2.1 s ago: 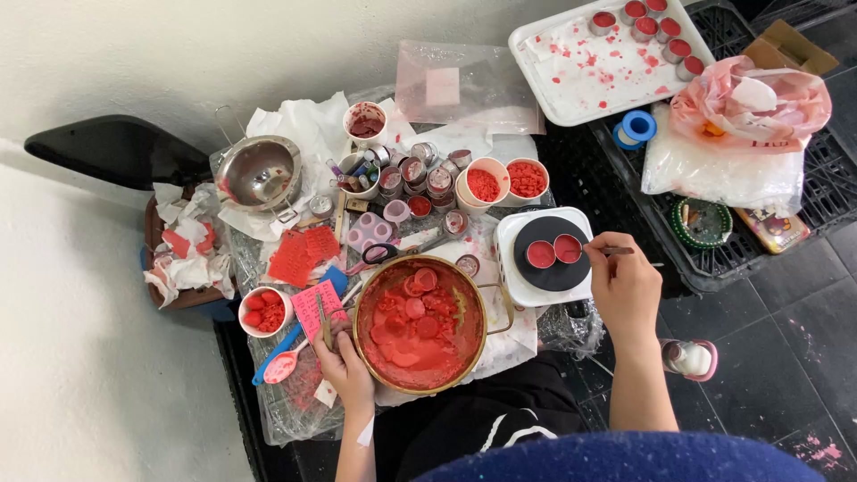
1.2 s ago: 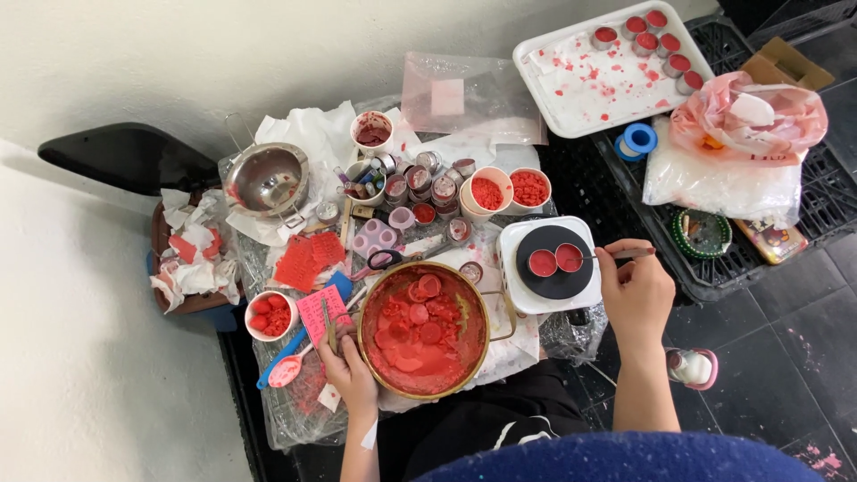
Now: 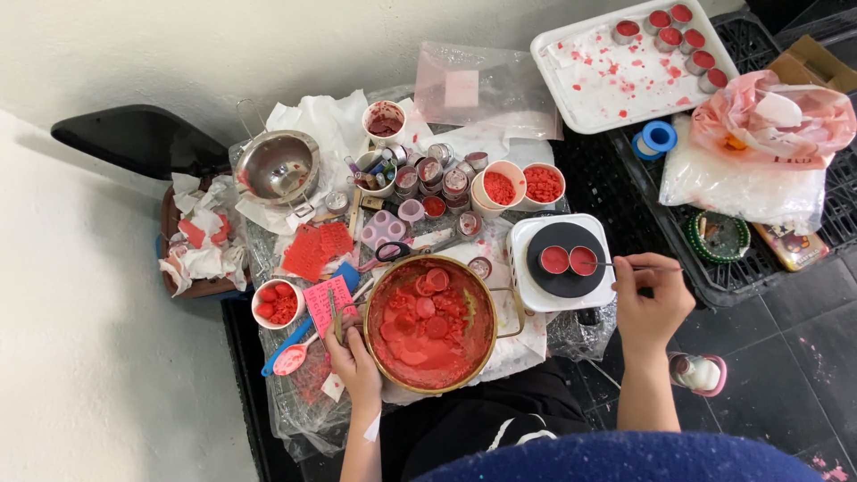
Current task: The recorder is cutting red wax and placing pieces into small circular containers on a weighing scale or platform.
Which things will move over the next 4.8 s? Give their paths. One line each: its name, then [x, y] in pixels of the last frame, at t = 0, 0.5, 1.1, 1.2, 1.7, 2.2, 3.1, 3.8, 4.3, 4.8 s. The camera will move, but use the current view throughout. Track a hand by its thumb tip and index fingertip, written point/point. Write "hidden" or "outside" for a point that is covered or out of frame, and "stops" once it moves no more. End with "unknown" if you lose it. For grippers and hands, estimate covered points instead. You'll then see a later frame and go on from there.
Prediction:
thin metal spatula: [643, 266] [606, 266] [606, 264] [606, 265] [608, 265] [606, 266] [602, 265] [641, 260] [630, 266] [637, 264]
right hand: [619, 258]/[634, 260] [589, 260]/[601, 261] [590, 258]/[605, 258] [587, 258]/[600, 257] [589, 256]/[602, 258] [588, 257]/[598, 258] [582, 258]/[590, 258] [628, 251]/[636, 253] [609, 256]/[620, 259] [618, 256]/[625, 257]

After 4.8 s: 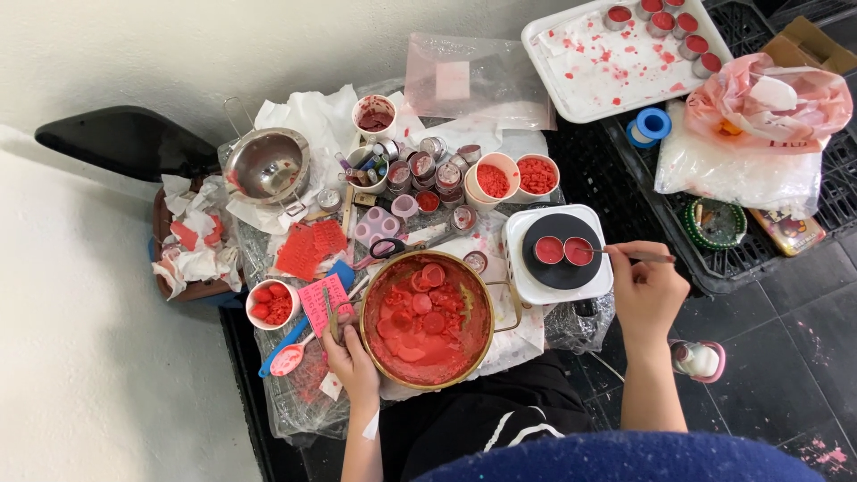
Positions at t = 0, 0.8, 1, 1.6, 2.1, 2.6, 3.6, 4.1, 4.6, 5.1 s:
thin metal spatula: [635, 254] [633, 259] [630, 262] [638, 249] [520, 292] [483, 307] [458, 355] [453, 343] stops
red wax disc: hidden hidden hidden hidden hidden hidden [427, 281] [408, 290] [399, 311] [394, 314]
left hand: [348, 328]/[345, 314] [348, 328]/[344, 314] [347, 328]/[344, 314] [348, 327]/[345, 314] [340, 336]/[318, 318] [436, 297]/[427, 279] [432, 295]/[423, 282] [423, 305]/[404, 273] [408, 324]/[392, 299] [408, 325]/[386, 301]
right hand: [615, 247]/[622, 247] [611, 252]/[619, 255] [605, 255]/[614, 253] [624, 241]/[630, 241] [511, 290]/[513, 285] [471, 304]/[468, 293] [445, 391]/[442, 350] [442, 385]/[440, 353] [424, 323]/[421, 303] [385, 247]/[376, 242]

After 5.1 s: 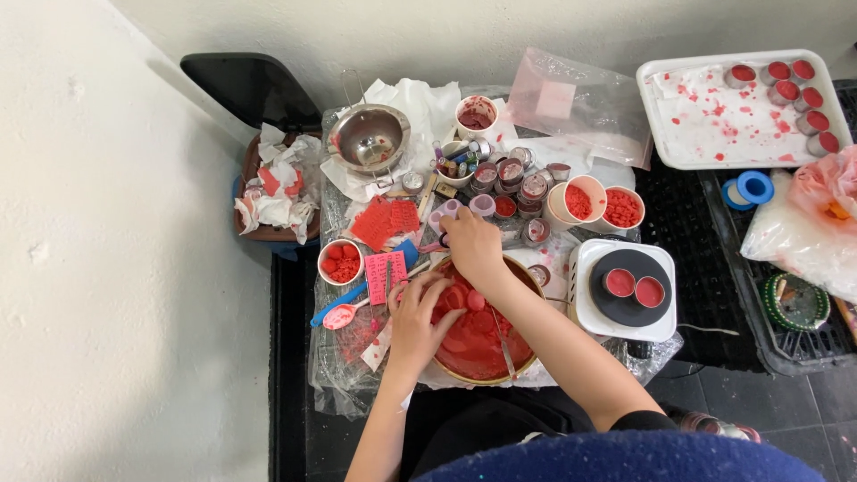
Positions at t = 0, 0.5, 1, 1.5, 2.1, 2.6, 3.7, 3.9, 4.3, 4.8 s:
black-handled scissors: [471, 238] [472, 237] [480, 293] [486, 301] [496, 338] stops
red wax disc: [453, 297] [456, 299] hidden hidden [460, 287] [473, 291] stops
left hand: [463, 311]/[448, 282] [467, 315]/[450, 286] [484, 343]/[482, 298] [474, 330]/[480, 300] [470, 303]/[456, 268] [479, 308]/[465, 281] [475, 303]/[465, 280] [467, 301]/[466, 274] [470, 300]/[462, 274] [469, 299]/[463, 281]
right hand: [455, 235]/[447, 228] [483, 239]/[484, 223] [519, 331]/[516, 314] [488, 328]/[493, 287] [498, 372]/[497, 338] [495, 365]/[495, 348] [501, 366]/[504, 357] [500, 367]/[503, 358] [497, 362]/[502, 358] [495, 357]/[502, 360]

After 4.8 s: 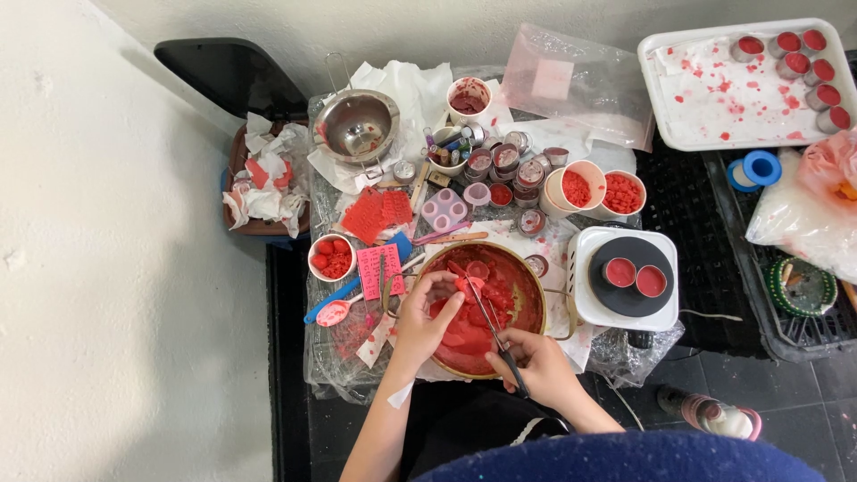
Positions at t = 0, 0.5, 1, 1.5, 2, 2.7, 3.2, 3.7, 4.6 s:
flat red wax piece: hidden hidden hidden hidden [441, 310] [446, 311] [454, 292] [465, 284] [466, 283]
left hand: [461, 298]/[455, 279] [459, 290]/[454, 270] [454, 315]/[450, 290] [461, 319]/[447, 298] [454, 325]/[442, 305] [443, 317]/[440, 308] [448, 296]/[439, 275] [463, 292]/[455, 278] [467, 294]/[459, 288]
right hand: [488, 357]/[496, 359] [494, 356]/[499, 353] [498, 352]/[495, 348] [514, 350]/[494, 344] [523, 338]/[492, 338] [508, 348]/[489, 339] [509, 353]/[490, 330] [490, 365]/[488, 345] [485, 352]/[494, 353]

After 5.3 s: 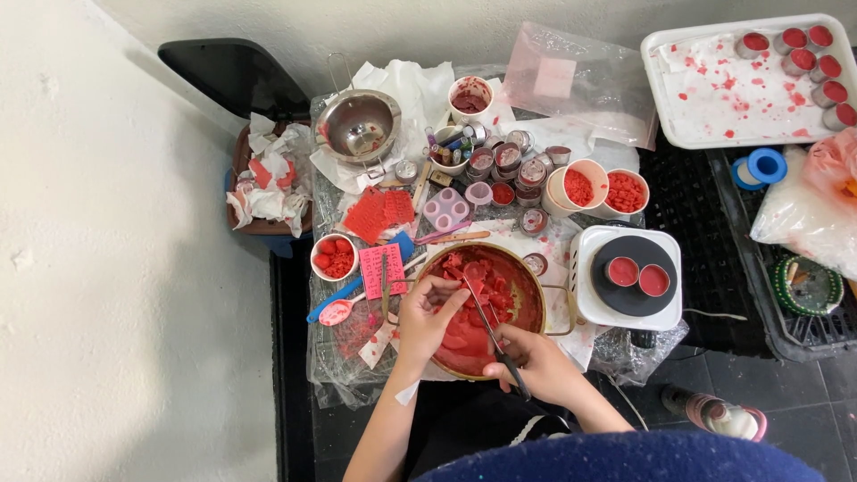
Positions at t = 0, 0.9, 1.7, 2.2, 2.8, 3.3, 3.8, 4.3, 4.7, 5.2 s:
left hand: [465, 293]/[457, 288] [457, 316]/[447, 289] [470, 302]/[460, 283] [466, 301]/[463, 292] [461, 285]/[458, 279] [451, 282]/[457, 282] [455, 283]/[460, 287] [449, 299]/[441, 304] [449, 303]/[448, 289] [480, 331]/[475, 300]
right hand: [483, 371]/[496, 357] [501, 355]/[493, 340] [497, 352]/[493, 343] [497, 346]/[492, 341] [500, 346]/[492, 339] [486, 361]/[491, 345] [483, 360]/[498, 351] [494, 358]/[497, 351] stops

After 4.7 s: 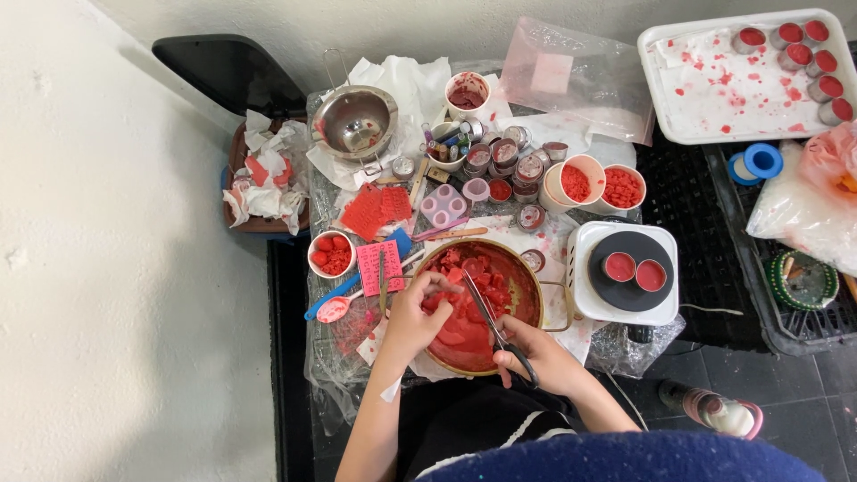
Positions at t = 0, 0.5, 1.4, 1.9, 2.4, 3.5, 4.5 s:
left hand: [447, 301]/[446, 286] [479, 329]/[473, 298] [473, 301]/[464, 295] [452, 288]/[452, 276] [456, 281]/[447, 273] [454, 286]/[451, 282] [460, 291]/[456, 279]
right hand: [492, 355]/[494, 348] [495, 352]/[493, 345] [498, 351]/[496, 343] [498, 367]/[491, 345] [485, 361]/[495, 361] [486, 366]/[499, 365] [505, 356]/[496, 348]

